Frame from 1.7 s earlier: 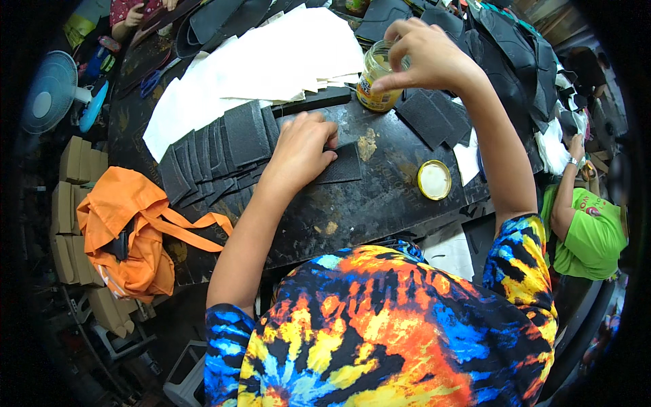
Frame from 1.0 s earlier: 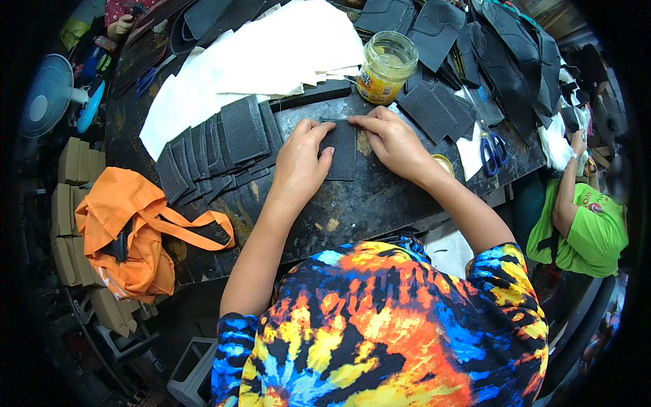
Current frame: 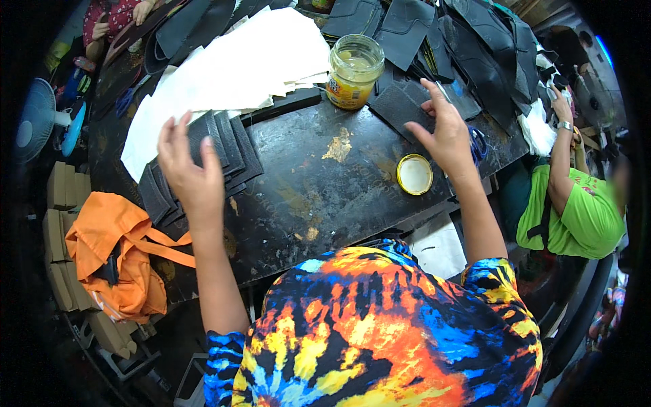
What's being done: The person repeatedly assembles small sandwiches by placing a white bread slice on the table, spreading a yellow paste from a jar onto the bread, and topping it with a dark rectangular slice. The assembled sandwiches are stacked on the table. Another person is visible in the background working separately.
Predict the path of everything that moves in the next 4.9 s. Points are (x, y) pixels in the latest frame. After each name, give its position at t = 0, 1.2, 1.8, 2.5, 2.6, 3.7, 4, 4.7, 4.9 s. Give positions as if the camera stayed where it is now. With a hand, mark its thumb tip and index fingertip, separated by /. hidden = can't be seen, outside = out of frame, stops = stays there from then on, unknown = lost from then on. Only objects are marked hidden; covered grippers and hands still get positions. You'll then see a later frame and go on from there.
dark rectangular piece: (401, 112) (316, 158) (308, 161) (299, 162) (299, 163) (182, 157) stops
dark rectangular piece: hidden (419, 111) (419, 111) (419, 111) (419, 111) (418, 107) (392, 156) (307, 156) (308, 157)
left hand: (209, 142)/(198, 117) (302, 165)/(299, 122) (304, 156)/(300, 139) (301, 158)/(299, 138) (300, 158)/(299, 138) (366, 234)/(352, 179) (342, 188)/(322, 133) (303, 166)/(302, 140) (301, 166)/(303, 139)
right hand: (415, 121)/(424, 82) (374, 67)/(387, 40) (330, 164)/(330, 117) (340, 187)/(319, 179) (341, 198)/(321, 192) (424, 123)/(434, 80) (409, 155)/(390, 94) (368, 56)/(388, 31) (387, 123)/(394, 106)

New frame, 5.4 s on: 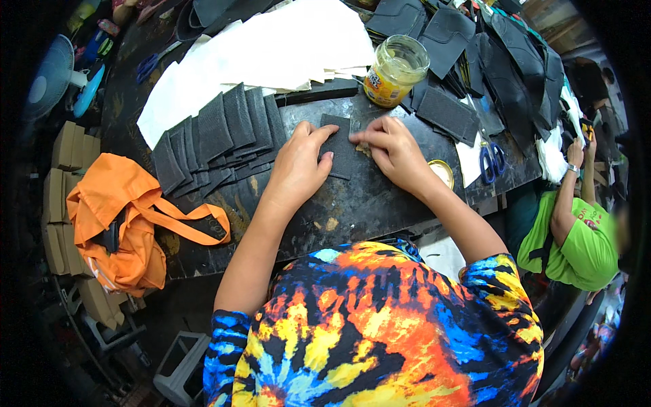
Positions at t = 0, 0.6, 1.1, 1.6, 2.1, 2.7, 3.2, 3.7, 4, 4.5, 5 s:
dark rectangular piece: (335, 147) (337, 147) (201, 121) (203, 128) stops
dark rectangular piece: (444, 111) (444, 111) (444, 111) (440, 106) (453, 118) (335, 140) (339, 142) (339, 141) (340, 142) (315, 124) (185, 138)
left hand: (328, 155)/(334, 129) (329, 154)/(334, 128) (193, 135)/(189, 108) (346, 180)/(349, 138) (350, 188)/(349, 158) (326, 144)/(326, 116) (329, 148)/(333, 133) (332, 150)/(334, 132) (332, 149)/(333, 131) (292, 142)/(294, 124) (279, 148)/(273, 116)
right hand: (373, 151)/(354, 139) (377, 172)/(358, 160) (430, 146)/(417, 126) (445, 123)/(453, 83) (460, 124)/(462, 80) (391, 93)/(408, 54) (415, 96)/(427, 79) (376, 141)/(359, 128) (367, 183)/(345, 172) (389, 167)/(369, 152) (362, 192)/(350, 163)

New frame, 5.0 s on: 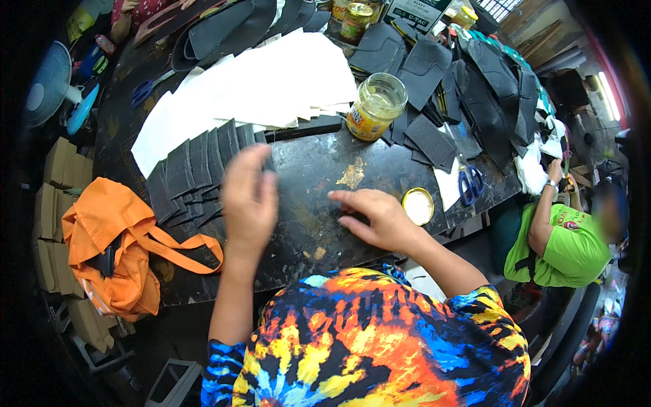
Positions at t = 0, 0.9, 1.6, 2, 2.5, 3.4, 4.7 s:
dark rectangular piece: (430, 139) (419, 160) (322, 179) (322, 179) (325, 179) (167, 174) (169, 176)
dark rectangular piece: hidden hidden (428, 143) (428, 143) (428, 143) (428, 143) (322, 172)
left hand: (269, 182)/(263, 151) (353, 221)/(348, 182) (313, 189)/(316, 172) (313, 188)/(317, 167) (312, 188)/(317, 168) (152, 189)/(149, 164) (315, 183)/(315, 163)
right hand: (347, 221)/(335, 194) (423, 165)/(422, 118) (374, 107)/(397, 83) (362, 181)/(349, 169) (350, 222)/(324, 214) (445, 152)/(447, 123) (366, 134)/(384, 96)

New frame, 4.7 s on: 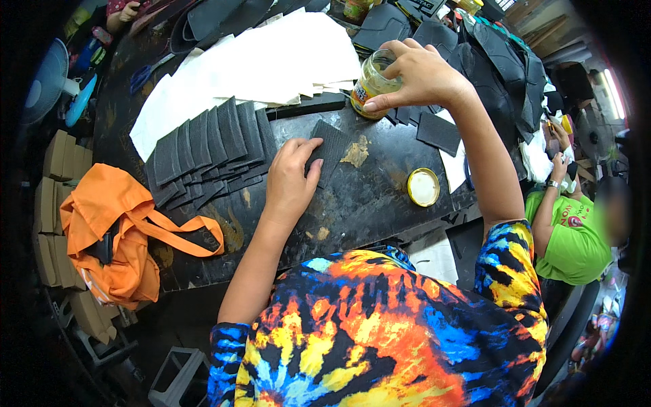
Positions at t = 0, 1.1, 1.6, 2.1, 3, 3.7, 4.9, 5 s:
dark rectangular piece: (325, 152) (327, 153) (324, 154) (324, 154) (156, 166) stops
dark rectangular piece: (438, 133) (438, 133) (438, 133) (438, 133) (432, 142) (336, 146) (325, 164) (324, 165)
left hand: (317, 162)/(318, 142) (318, 159)/(317, 142) (316, 157)/(314, 142) (318, 160)/(316, 142) (153, 173)/(139, 155) (321, 151)/(292, 107) (323, 166)/(323, 148) (324, 166)/(324, 148)
right hand: (371, 112)/(389, 75) (346, 199)/(327, 189) (338, 204)/(320, 193) (363, 164)/(338, 146) (439, 140)/(443, 103) (392, 98)/(388, 71) (357, 163)/(339, 149) (359, 190)/(340, 179)

